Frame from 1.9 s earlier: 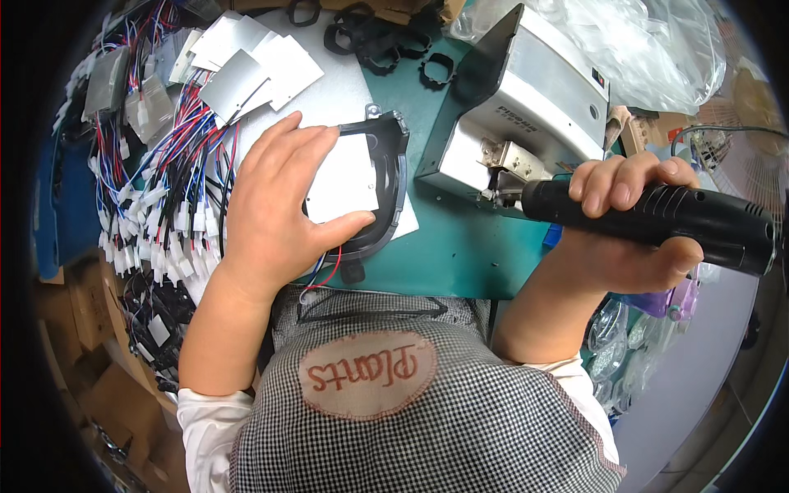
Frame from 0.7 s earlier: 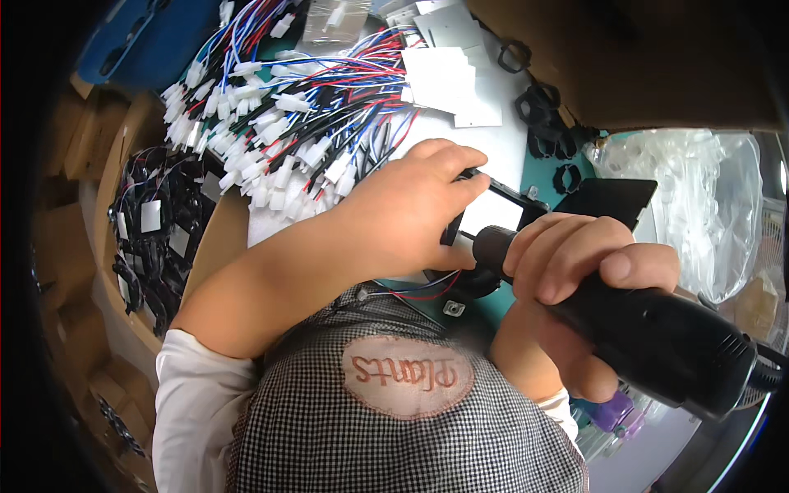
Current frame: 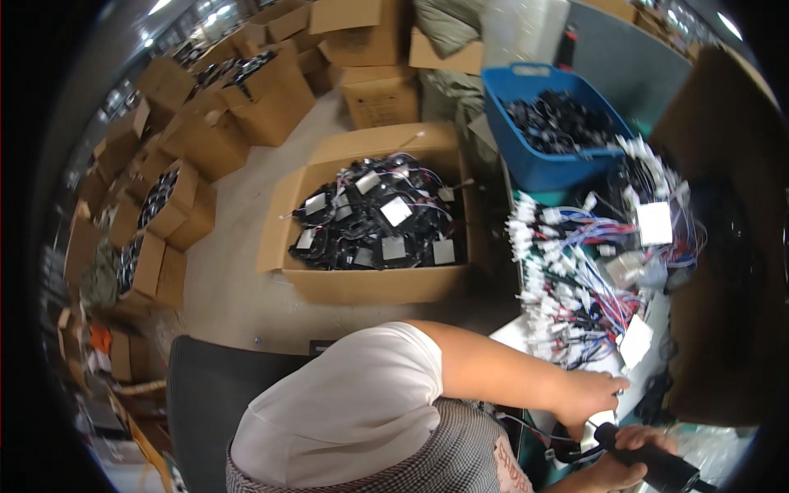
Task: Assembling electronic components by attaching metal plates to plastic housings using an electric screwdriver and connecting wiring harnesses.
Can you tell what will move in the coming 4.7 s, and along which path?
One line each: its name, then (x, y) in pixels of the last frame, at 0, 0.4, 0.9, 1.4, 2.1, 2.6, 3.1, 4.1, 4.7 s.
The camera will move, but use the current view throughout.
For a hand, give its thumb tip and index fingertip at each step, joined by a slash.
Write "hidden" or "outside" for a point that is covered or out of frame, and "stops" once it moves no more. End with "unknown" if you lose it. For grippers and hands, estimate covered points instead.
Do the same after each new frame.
black electric screwdriver: (650, 461) (638, 475) (652, 488) outside outside outside outside (624, 486) (629, 489)
black housing with wired metal plate: (595, 425) (602, 343) (360, 208) (400, 161) hidden hidden hidden hidden hidden
large cardboard box: (721, 246) (721, 246) (721, 246) (721, 246) (721, 246) (721, 246) (721, 246) (767, 363) (759, 356)
left hand: (569, 437)/(604, 410) (567, 365)/(595, 308) (350, 195)/(354, 206) (412, 164)/(390, 164) (538, 185)/(542, 170) (702, 326)/(714, 311) unknown

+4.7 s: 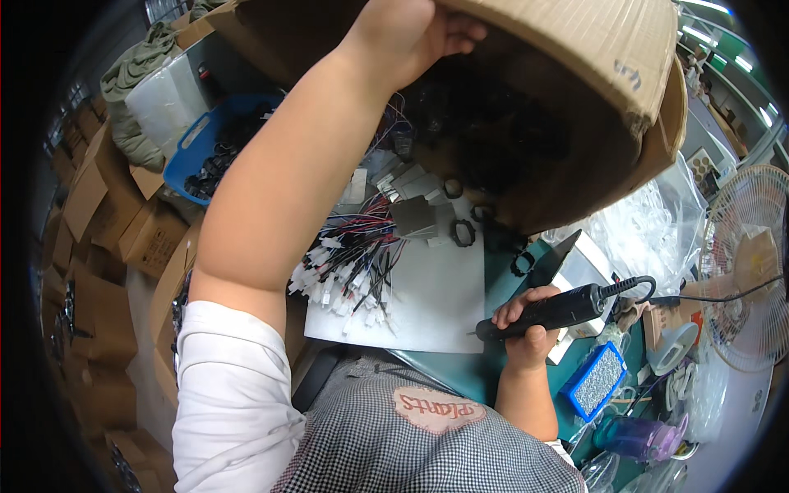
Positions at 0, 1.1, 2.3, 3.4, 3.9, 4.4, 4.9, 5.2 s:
black electric screwdriver: (545, 313) (553, 313) (596, 345) (623, 350) (611, 348) (613, 348) (610, 344) (603, 340)
large cardboard box: (493, 105) (529, 86) stops
clear plastic lens: hidden hidden hidden hidden hidden hidden (616, 236) (502, 264)
left hand: outside (506, 194)/(497, 158) (430, 329)/(444, 311) (632, 216)/(628, 208) (630, 214)/(633, 209) (615, 225)/(619, 219) (614, 234)/(607, 232) (495, 271)/(504, 256)
right hand: (536, 335)/(533, 294) (542, 337)/(531, 298) (623, 384)/(609, 327) (622, 386)/(607, 332) (601, 388)/(593, 327) (601, 389)/(596, 328) (619, 374)/(595, 324) (622, 371)/(599, 319)

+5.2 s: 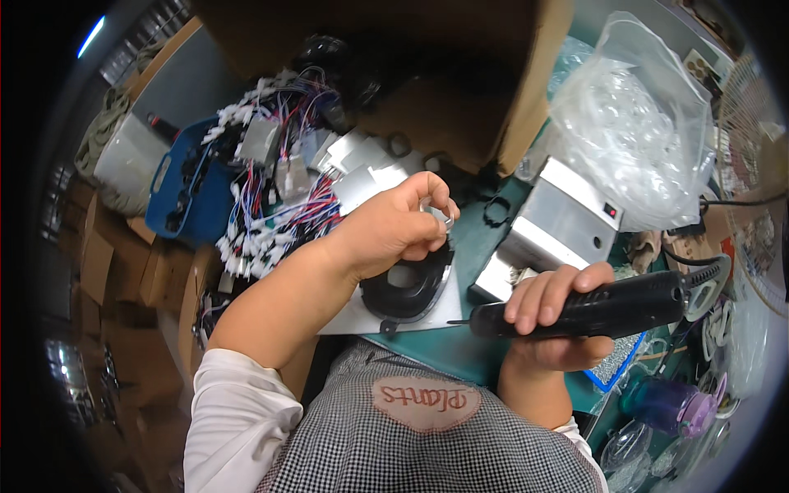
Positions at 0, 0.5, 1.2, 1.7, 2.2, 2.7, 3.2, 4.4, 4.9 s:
black electric screwdriver: (586, 309) (560, 309) (551, 303) (549, 296) (551, 291) (542, 289) (541, 291) (599, 378) (594, 364)
clear plastic lens: (443, 222) (400, 269) stops
black plastic retaining ring: (416, 193) (416, 193) (416, 193) (418, 193) (420, 237) (406, 277) stops
metal plate with wiring harness: hidden (357, 188) (357, 188) (357, 188) (357, 188) (357, 188) (357, 188) (299, 145) hidden
left hand: (438, 231)/(448, 210) (396, 267)/(407, 244) (402, 276)/(399, 268) (400, 208)/(409, 196) (398, 257)/(398, 245) (387, 292)/(387, 285) (379, 275)/(387, 247) (299, 164)/(288, 118) unknown
right hand: (615, 356)/(580, 277) (601, 360)/(576, 274) (602, 357)/(573, 263) (594, 349)/(567, 260) (596, 344)/(568, 256) (595, 341)/(561, 246) (589, 336)/(561, 251) (602, 465)/(651, 348) (592, 429)/(635, 327)

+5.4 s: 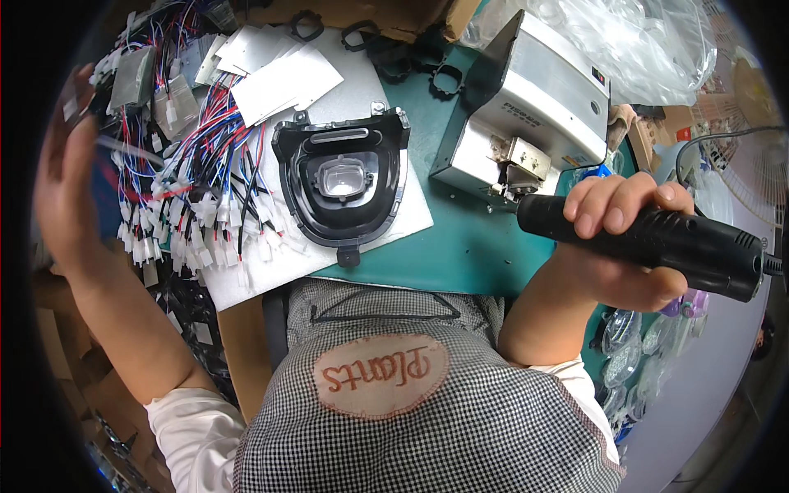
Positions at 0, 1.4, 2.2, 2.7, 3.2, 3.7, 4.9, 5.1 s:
black electric screwdriver: (641, 238) (626, 236) (615, 260) (621, 266) (623, 271) (624, 242) (530, 172) (504, 162)
black plastic housing: (341, 180) (341, 180) (341, 180) (341, 180) (341, 180) (341, 180) (362, 179) (361, 179)
metal plate with wiring harness: (264, 95) (264, 95) (274, 93) (275, 89) (273, 84) hidden (349, 175) (351, 175)
right hand: (680, 322)/(677, 185) (721, 310)/(701, 186) (691, 343)/(681, 205) (689, 348)/(684, 218) (685, 356)/(686, 223) (693, 327)/(681, 192) (608, 315)/(568, 94) (553, 308)/(515, 84)

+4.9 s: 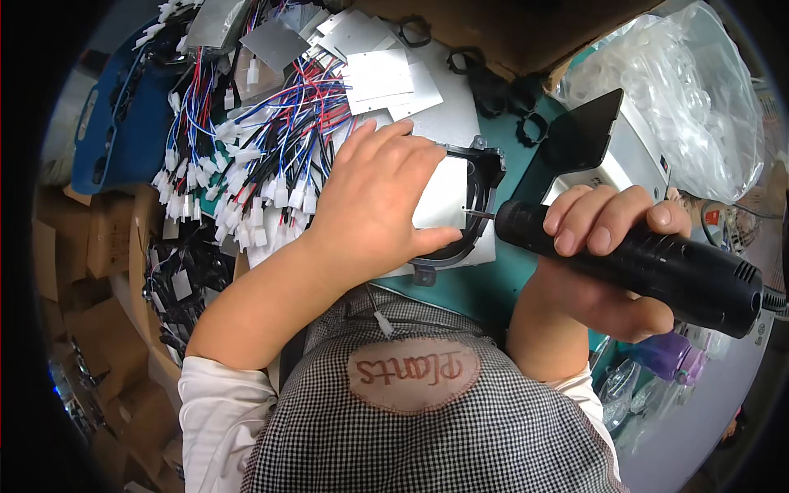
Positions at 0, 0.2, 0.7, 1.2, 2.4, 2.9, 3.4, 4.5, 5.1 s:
black electric screwdriver: (629, 259) (623, 253) (624, 256) (692, 301) (609, 253) (594, 233) (565, 253) (642, 235) (635, 243)
black plastic housing: (450, 205) (451, 205) (454, 206) (452, 214) (465, 219) (469, 214) (459, 222) (167, 297) (171, 239)
metal plate with wiring harness: (438, 197) (439, 197) (445, 199) (466, 209) (456, 207) (457, 203) (443, 203) (160, 306) (161, 236)
left hand: (436, 229)/(438, 153) (437, 228)/(443, 155) (443, 230)/(448, 157) (455, 243)/(465, 169) (435, 243)/(448, 165) (440, 238)/(451, 166) (438, 241)/(453, 172) (172, 304)/(160, 318) (188, 241)/(165, 235)
right hand: (651, 369)/(671, 211) (628, 360)/(644, 196) (584, 350)/(599, 194) (714, 373)/(731, 268) (644, 374)/(630, 173) (642, 346)/(613, 150) (494, 371)/(484, 175) (711, 304)/(684, 194) (698, 301)/(669, 191)

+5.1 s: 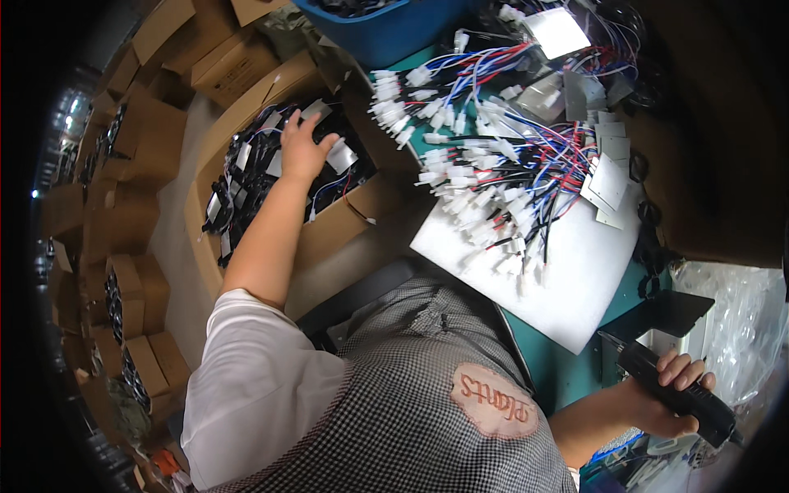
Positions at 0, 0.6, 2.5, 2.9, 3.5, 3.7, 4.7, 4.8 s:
black electric screwdriver: (676, 389) (670, 387) (678, 442) (684, 442) (684, 431) (682, 425) (673, 406) (675, 405)
clear plastic lens: hidden hidden hidden hidden (749, 328) (707, 298) (588, 294) (591, 296)
left hand: (334, 139)/(317, 114) (626, 129)/(646, 107) (715, 327)/(727, 330) (731, 316)/(738, 306) (754, 330)/(753, 316) (718, 295)/(711, 282) (579, 283)/(590, 282) (581, 288)/(596, 284)
right hand: (689, 436)/(706, 371) (672, 423)/(681, 373) (654, 472)/(685, 426) (667, 468)/(690, 421) (672, 456)/(689, 404) (668, 460)/(688, 406) (668, 456)/(696, 392) (669, 454)/(696, 392)

